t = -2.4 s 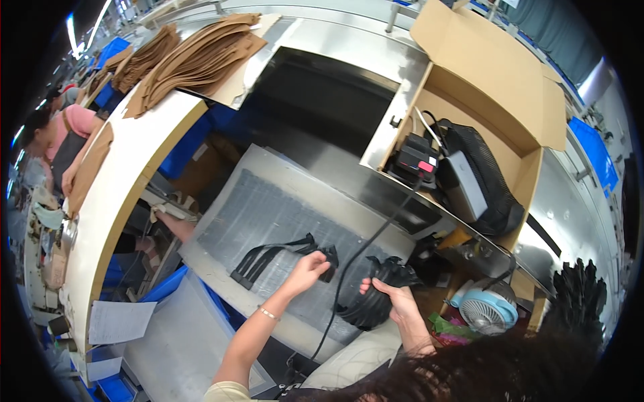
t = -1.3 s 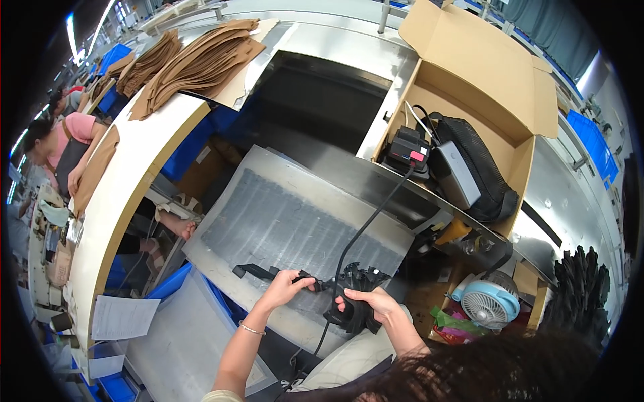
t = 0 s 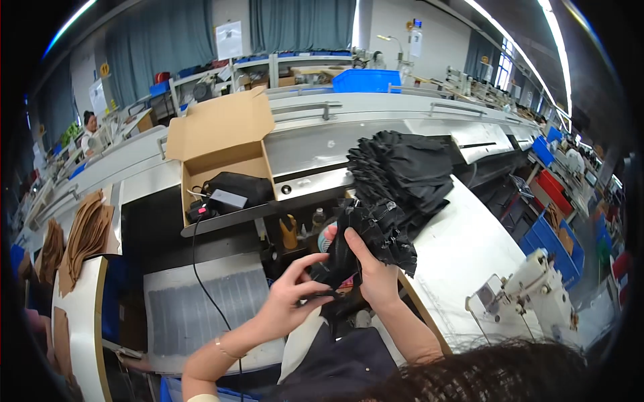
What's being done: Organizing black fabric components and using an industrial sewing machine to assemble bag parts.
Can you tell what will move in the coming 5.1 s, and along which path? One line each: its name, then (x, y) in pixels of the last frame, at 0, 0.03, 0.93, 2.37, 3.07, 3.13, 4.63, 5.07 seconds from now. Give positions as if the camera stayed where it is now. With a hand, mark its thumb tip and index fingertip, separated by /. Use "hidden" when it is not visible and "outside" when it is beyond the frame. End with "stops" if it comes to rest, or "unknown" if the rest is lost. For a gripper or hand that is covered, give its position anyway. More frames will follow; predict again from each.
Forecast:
large bundle of black fabric strips: (374, 236) (383, 241) (479, 304) (500, 278) (510, 345) (504, 355) (520, 354) (520, 354)
small bunch of black fabric strips: (328, 272) (335, 278) (422, 327) (480, 264) hidden hidden hidden hidden
left hand: (327, 300)/(328, 289) (335, 301)/(336, 290) (436, 335)/(434, 331) (485, 275)/(480, 267) (482, 349)/(487, 336) (474, 370)/(479, 361) (422, 214)/(432, 210) (395, 170)/(403, 164)
right hand: (350, 232)/(338, 223) (359, 236)/(346, 227) (470, 285)/(458, 275) (482, 276)/(474, 270) (503, 337)/(506, 324) (508, 343)/(510, 331) (467, 336)/(478, 325) (404, 180)/(412, 168)

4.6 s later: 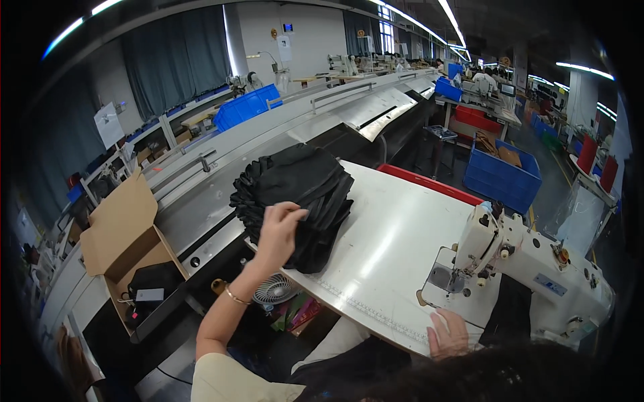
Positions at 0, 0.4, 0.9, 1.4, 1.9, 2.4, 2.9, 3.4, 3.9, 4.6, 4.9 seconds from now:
black fabric bag piece with white label: (300, 184) (303, 176) (303, 180) (401, 135) (383, 275) (374, 281) (388, 296) (375, 290) (374, 290) (406, 298) (409, 295)
left hand: (314, 236)/(323, 227) (271, 202)/(274, 193) (281, 197)/(286, 183) (293, 194)/(293, 184) (379, 238)/(377, 231) (387, 286)/(390, 259) (411, 292)/(419, 272) (402, 298)/(404, 288) (388, 254)/(393, 248) (441, 267)/(444, 261) (443, 271)/(449, 266)
right hand: (436, 331)/(441, 316) (281, 209)/(286, 191) (290, 193)/(286, 196) (441, 127)/(427, 131) (383, 315)/(387, 305) (380, 336)/(380, 323) (368, 349)/(369, 334) (473, 338)/(480, 326) (394, 301)/(392, 280) (425, 329)/(423, 312) (432, 321)/(431, 304)

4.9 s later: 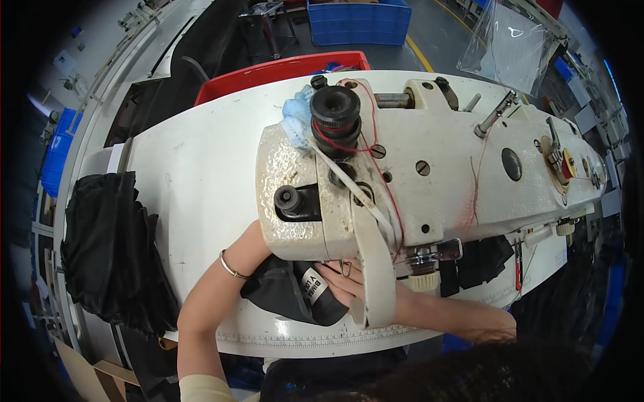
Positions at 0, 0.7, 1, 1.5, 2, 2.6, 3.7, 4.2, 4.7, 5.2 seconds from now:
black fabric bag piece with white label: (292, 286) (291, 267) (291, 267) (291, 267) (291, 267) (291, 267) (291, 267) (291, 267) (291, 267) (278, 265)
single narrow black strip: hidden hidden hidden (516, 313) (380, 381) (340, 375) hidden outside (328, 401) (344, 381)
left hand: (322, 209)/(328, 193) (273, 237)/(281, 210) (367, 321)/(390, 303) (451, 201)/(444, 184) (344, 385)/(352, 373) (333, 376)/(335, 374) outside outside (222, 387)/(245, 375) (335, 317)/(337, 295)
right hand: (347, 297)/(331, 278) (453, 209)/(449, 192) (449, 181)/(456, 154) (513, 321)/(522, 293) (404, 392)/(396, 366) (353, 373)/(354, 373) outside outside outside (346, 397)/(326, 398)

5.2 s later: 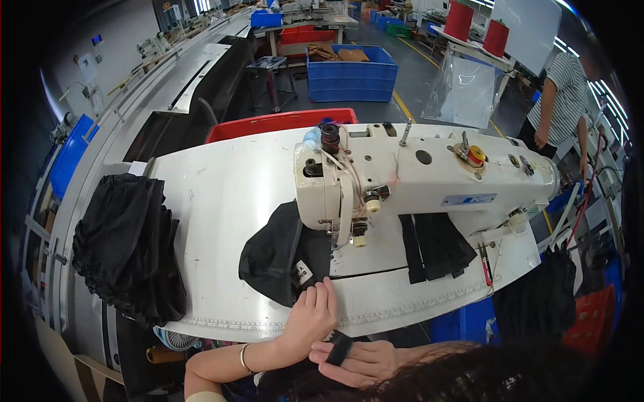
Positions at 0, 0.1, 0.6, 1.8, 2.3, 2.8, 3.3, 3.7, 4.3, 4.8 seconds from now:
black fabric bag piece with white label: (285, 256) (279, 251) (274, 241) (265, 247) (260, 247) (250, 249) (251, 250) (250, 251) (254, 257) (255, 248)
single narrow black strip: (339, 349) (352, 319) (345, 297) (344, 309) (344, 302) (338, 306) (339, 302) (337, 307) (336, 308) (338, 301)
left hand: (329, 304)/(331, 283) (310, 302)/(311, 277) (292, 289)/(296, 264) (317, 269)/(326, 254) (310, 267)/(316, 251) (306, 280)/(320, 261) (308, 282)/(321, 262) (307, 283)/(322, 261) (313, 281)/(322, 269) (312, 272)/(321, 260)
right hand: (341, 371)/(324, 360) (354, 340)/(337, 325) (353, 276)/(343, 255) (366, 285)/(365, 280) (359, 286)/(350, 277) (347, 292)/(343, 290) (347, 290)/(341, 290) (350, 291)/(349, 292) (350, 290)/(335, 282) (345, 284)/(332, 274)

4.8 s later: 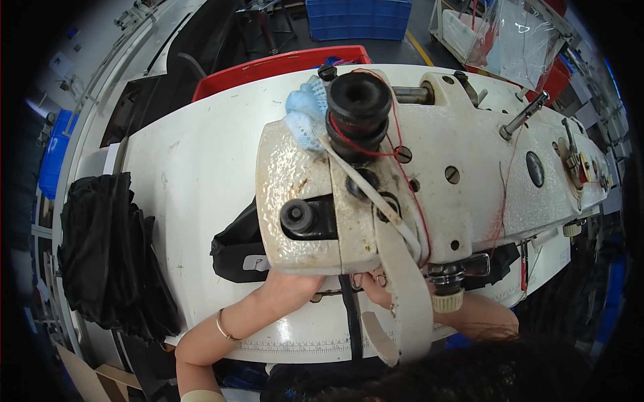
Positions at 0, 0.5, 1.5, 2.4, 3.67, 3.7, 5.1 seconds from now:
black fabric bag piece with white label: (243, 248) (249, 244) (249, 283) (271, 251) (295, 291) (296, 291) (305, 287)
left hand: (319, 272)/(329, 257) (318, 286)/(328, 267) (321, 295)/(335, 281) (302, 313)/(303, 304) (324, 364)/(337, 352) (327, 362)/(340, 350) (333, 357)/(346, 344)
right hand: (361, 291)/(344, 277) (383, 272)/(378, 265) (370, 302)/(358, 291) (363, 333)/(347, 324) (369, 370)/(360, 356) (369, 370)/(360, 356) (366, 379)/(361, 356)

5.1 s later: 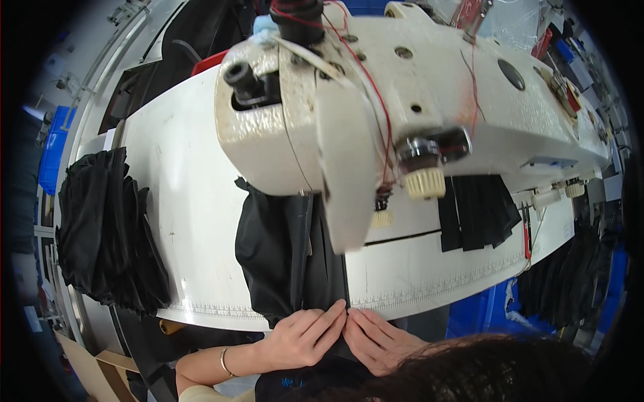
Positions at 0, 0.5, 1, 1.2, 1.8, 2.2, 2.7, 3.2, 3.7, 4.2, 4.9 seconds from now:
black fabric bag piece with white label: (288, 253) (237, 205) (221, 166) (222, 168) (223, 171) (224, 174) (229, 137) (230, 247) (206, 247) (203, 245) (212, 196)
single narrow black strip: (339, 276) (330, 278) (330, 257) (330, 257) (331, 259) (331, 260) (370, 290) (316, 311) (306, 281) (315, 277) (328, 269)
left hand: (320, 327)/(332, 311) (308, 265)/(321, 241) (296, 239)/(303, 222) (297, 254)/(311, 235) (297, 256)/(311, 236) (294, 252)/(313, 230) (295, 214)/(301, 198) (278, 276)/(287, 261) (280, 257)/(264, 216) (293, 235)/(290, 226) (293, 178)/(311, 153)
right hand: (358, 351)/(350, 325) (354, 280)/(343, 266) (351, 263)/(346, 252) (353, 265)/(348, 255) (349, 258)/(354, 256) (346, 250)/(344, 243) (352, 222)/(348, 214) (326, 312)/(330, 300) (300, 237)/(293, 235) (337, 278)/(321, 268) (349, 250)/(325, 236)

